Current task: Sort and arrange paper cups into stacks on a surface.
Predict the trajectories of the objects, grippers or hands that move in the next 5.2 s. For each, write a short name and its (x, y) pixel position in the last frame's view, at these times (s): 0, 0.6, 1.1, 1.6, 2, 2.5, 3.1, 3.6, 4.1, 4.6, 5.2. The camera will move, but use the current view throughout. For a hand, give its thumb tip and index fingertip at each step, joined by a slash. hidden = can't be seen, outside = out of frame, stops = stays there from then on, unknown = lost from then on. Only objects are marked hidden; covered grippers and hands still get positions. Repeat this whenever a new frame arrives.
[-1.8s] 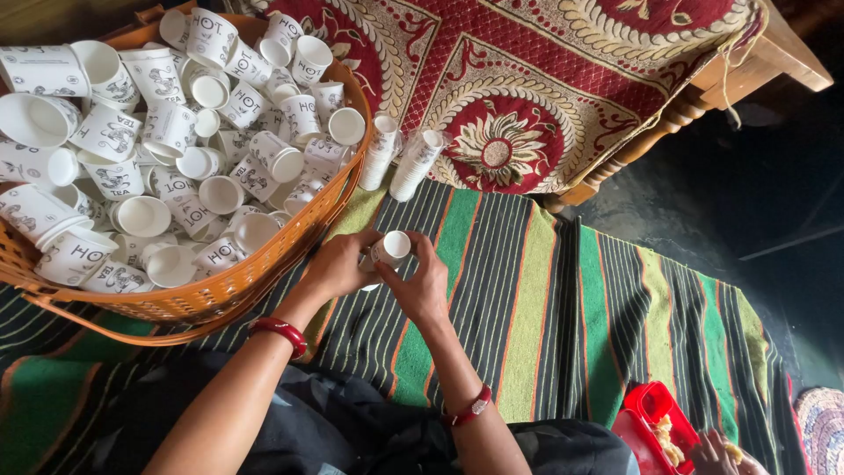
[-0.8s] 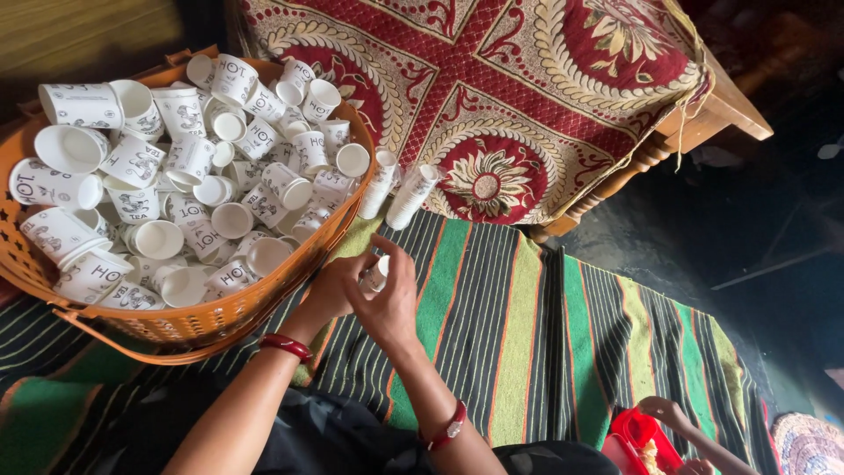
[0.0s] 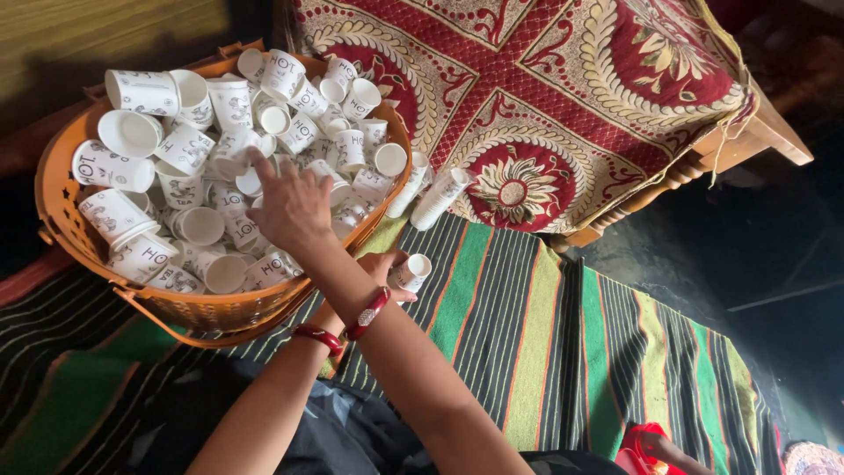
stack of small paper cups: (409, 274) (406, 277) (407, 278) (403, 276) (400, 278) (396, 280) (389, 282) (398, 282) (400, 276) stops
small white paper cup: hidden hidden hidden hidden (378, 227) (443, 272) (415, 271) (412, 270) hidden hidden hidden
medium white paper cup: hidden (321, 178) (309, 175) (301, 177) (303, 178) (303, 178) (303, 178) (303, 178) (303, 178) hidden hidden
left hand: (412, 298)/(406, 260) (409, 301)/(403, 264) (409, 302)/(403, 267) (406, 299)/(400, 264) (408, 278)/(402, 255) (407, 300)/(403, 264) (403, 296)/(403, 262) (407, 291)/(401, 260) (411, 298)/(405, 265) stops
right hand: (239, 213)/(253, 147) (286, 209)/(282, 175) (263, 222)/(293, 182) (253, 235)/(294, 180) (359, 235)/(392, 213) (432, 277)/(456, 260) (397, 276)/(424, 255) (393, 280)/(419, 254) (279, 184)/(317, 138) (260, 215)/(286, 153) (274, 181)/(285, 177)

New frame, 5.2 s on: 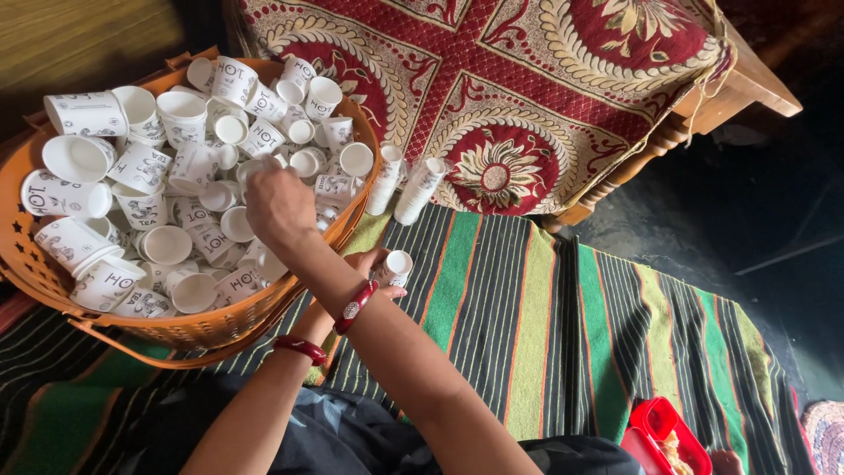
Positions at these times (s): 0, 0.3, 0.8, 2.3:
medium white paper cup: hidden hidden (266, 175) (256, 194)
right hand: (248, 193)/(260, 188) (257, 192)/(261, 199) (225, 201)/(270, 198) (396, 281)/(406, 238)

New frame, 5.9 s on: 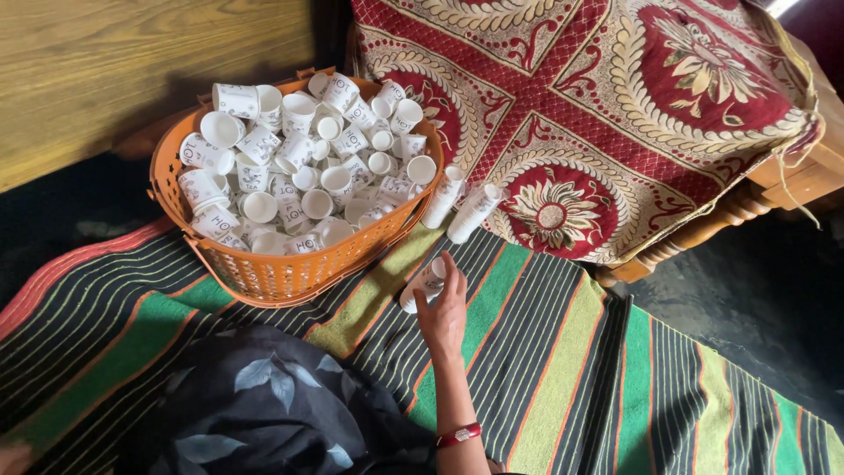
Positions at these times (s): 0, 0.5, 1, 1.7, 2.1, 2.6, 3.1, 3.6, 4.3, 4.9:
clear plastic sleeve: hidden (385, 295) (408, 299) (490, 246) (496, 250) (488, 257) (480, 248) (480, 256) (476, 266) (468, 266)
right hand: (416, 292)/(445, 253) (429, 275)/(480, 246) (453, 273)/(455, 250) (464, 272)/(469, 259) (458, 270)/(458, 254) (459, 272)/(461, 263) (456, 282)/(453, 272) (451, 285)/(451, 272) (452, 293)/(452, 284) (452, 296)/(459, 288)

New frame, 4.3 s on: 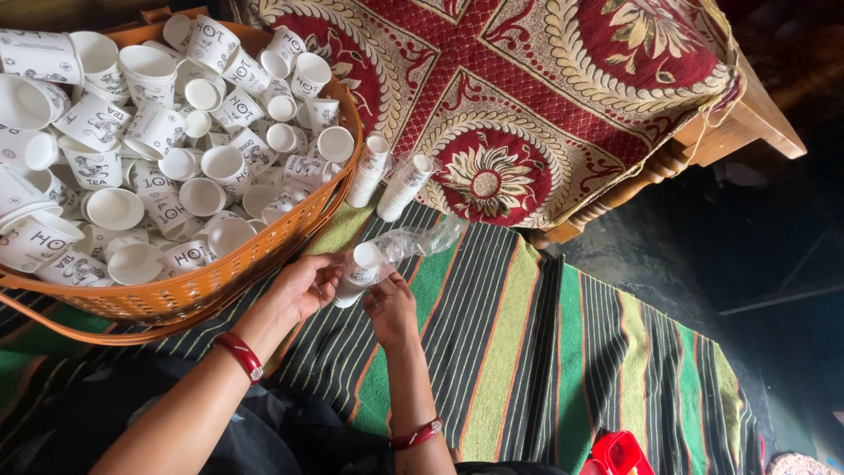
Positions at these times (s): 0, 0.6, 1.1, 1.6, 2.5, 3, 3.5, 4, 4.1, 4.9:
clear plastic sleeve: (406, 244) (398, 245) (380, 242) (346, 237) (382, 246) (377, 249) (371, 253) (373, 258) (372, 262) (368, 279)
left hand: (336, 258)/(340, 261) (337, 261)/(339, 263) (332, 279)/(335, 280) (327, 278)/(331, 281) (348, 312)/(364, 258) (358, 306)/(357, 268) (358, 311)/(360, 276) (351, 314)/(353, 294) (350, 314)/(352, 293) (368, 307)/(370, 270)
right hand: (383, 276)/(381, 266) (383, 279)/(390, 268) (374, 287)/(380, 280) (363, 298)/(378, 256) (334, 307)/(353, 286) (350, 324)/(388, 248) (336, 300)/(370, 257) (344, 291)/(374, 270) (344, 292)/(375, 269) (341, 299)/(360, 279)

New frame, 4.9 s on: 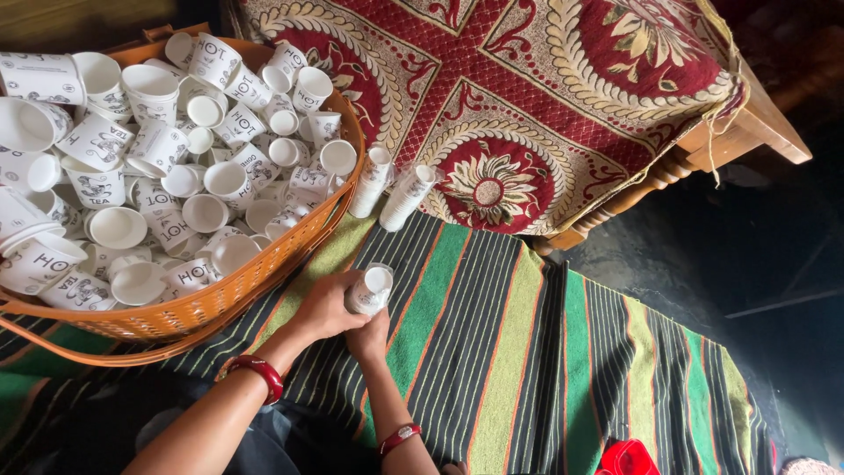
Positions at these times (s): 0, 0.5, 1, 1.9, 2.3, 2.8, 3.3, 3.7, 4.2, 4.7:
stack of small paper cups: (369, 292) (372, 292) (369, 244) (388, 297) (376, 297) (374, 306) (372, 304) (386, 280) stops
clear plastic sleeve: (369, 289) (373, 292) (370, 252) (394, 287) (395, 281) (395, 290) (388, 287) (392, 277) (385, 277) (380, 276)
left hand: (370, 317)/(371, 280) (366, 324)/(367, 291) (384, 283)/(366, 265) (402, 284)/(394, 266) (389, 265)/(393, 259) (392, 270)/(396, 269) (380, 266)/(382, 258) (389, 287)/(392, 264) (365, 311)/(384, 269) (361, 298)/(379, 274)
right hand: (343, 309)/(361, 288) (353, 337)/(387, 288) (356, 327)/(391, 278) (417, 284)/(417, 271) (372, 315)/(432, 254) (374, 299)/(389, 277) (401, 284)/(415, 269) (408, 282)/(411, 276) (404, 282)/(410, 267) (383, 303)/(387, 284)

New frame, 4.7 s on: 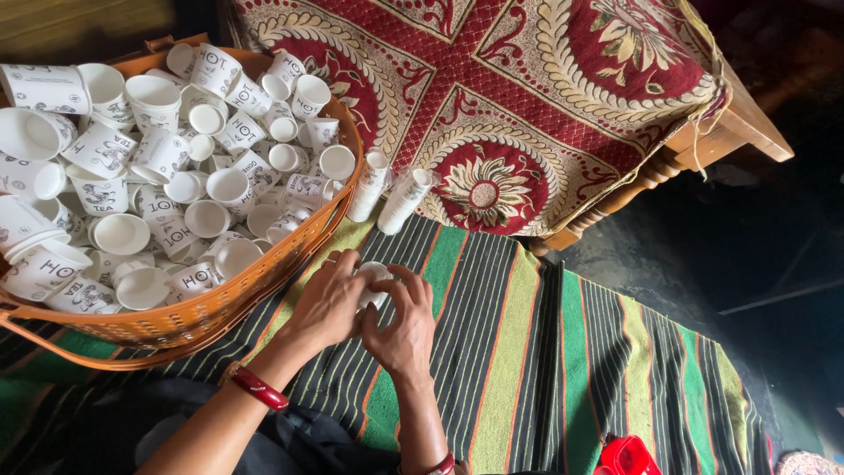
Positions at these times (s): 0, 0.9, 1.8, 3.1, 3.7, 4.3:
stack of small paper cups: (372, 285) (386, 296) (378, 293) (390, 296) (389, 294) (374, 281)
clear plastic sleeve: (372, 282) (387, 294) (380, 291) (390, 295) (389, 293) (374, 281)
left hand: (354, 305)/(370, 280) (378, 312)/(382, 277) (376, 313)/(378, 274) (385, 313)/(392, 276) (383, 316)/(390, 271) (373, 274)/(353, 252)
right hand: (375, 309)/(379, 290) (384, 322)/(390, 290) (386, 320)/(382, 290) (367, 298)/(383, 293) (367, 298)/(382, 299) (399, 287)/(425, 265)

